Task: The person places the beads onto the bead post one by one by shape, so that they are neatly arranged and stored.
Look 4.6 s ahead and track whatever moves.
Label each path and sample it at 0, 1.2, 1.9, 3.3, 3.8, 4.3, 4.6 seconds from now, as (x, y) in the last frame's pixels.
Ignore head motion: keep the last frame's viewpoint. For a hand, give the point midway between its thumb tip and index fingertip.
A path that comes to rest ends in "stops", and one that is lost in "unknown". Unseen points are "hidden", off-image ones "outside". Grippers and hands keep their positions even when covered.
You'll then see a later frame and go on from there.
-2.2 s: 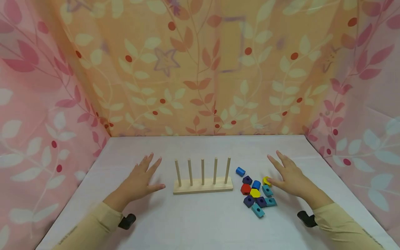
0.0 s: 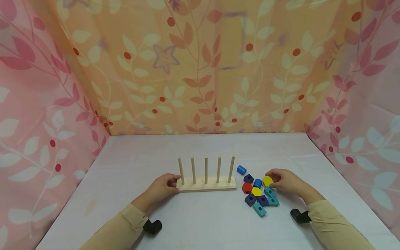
yellow hexagonal bead: (267, 181) (250, 152) (217, 145) (182, 154) (181, 159) (181, 164) (182, 166)
right hand: (267, 183) (251, 154) (216, 148) (181, 155) (179, 158) (180, 164) (183, 162)

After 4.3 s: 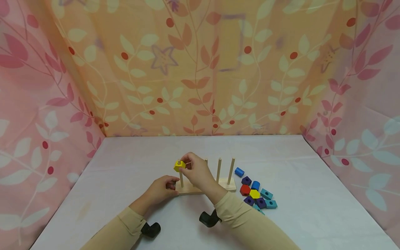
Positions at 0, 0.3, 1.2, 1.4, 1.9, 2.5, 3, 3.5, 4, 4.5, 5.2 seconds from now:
yellow hexagonal bead: (179, 166) (180, 168) (181, 179) (181, 181) (181, 184) stops
right hand: (178, 166) (182, 164) (183, 179) (183, 181) (184, 182) (184, 181) (185, 172) (188, 160) (214, 149) (243, 152) (257, 177)

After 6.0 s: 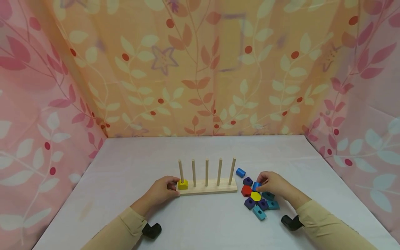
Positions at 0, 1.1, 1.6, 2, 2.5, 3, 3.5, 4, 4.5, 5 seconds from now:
right hand: (256, 188) (255, 184) (255, 187) (253, 195) (254, 199) (254, 199) (254, 200) (252, 199) (254, 197) (254, 195)

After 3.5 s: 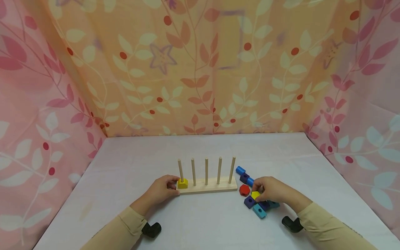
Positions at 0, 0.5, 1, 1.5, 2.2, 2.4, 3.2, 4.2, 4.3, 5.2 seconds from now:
yellow hexagonal bead: (256, 195) (255, 194) (256, 192) (257, 193) (256, 164) (252, 155) (212, 149) (179, 155) (179, 155) (180, 163)
right hand: (254, 199) (252, 198) (254, 196) (254, 194) (253, 163) (250, 156) (210, 151) (178, 157) (178, 157) (180, 161)

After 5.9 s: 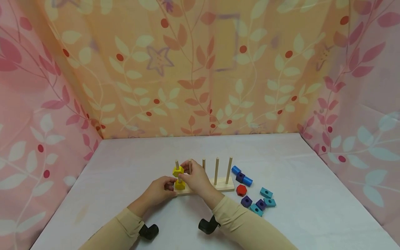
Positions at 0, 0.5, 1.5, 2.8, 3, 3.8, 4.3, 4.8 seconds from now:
yellow hexagonal bead: (178, 172) (179, 176) (179, 179) stops
red hexagonal bead: (241, 190) (241, 190) (241, 190) (241, 190) (241, 190) (241, 190) (242, 192) (244, 179)
right hand: (178, 171) (179, 175) (181, 179) (218, 176) (230, 176) (241, 189) (243, 193) (244, 180)

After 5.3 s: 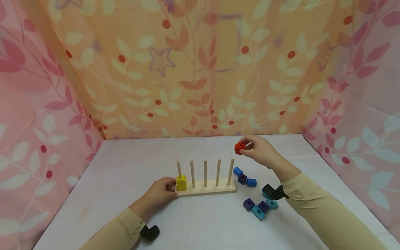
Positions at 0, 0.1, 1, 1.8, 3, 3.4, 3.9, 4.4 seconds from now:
red hexagonal bead: (239, 149) (235, 144) (187, 152) (179, 159) (180, 174) stops
right hand: (239, 149) (234, 145) (185, 153) (176, 160) (180, 172) (181, 175) (181, 165) (198, 149)

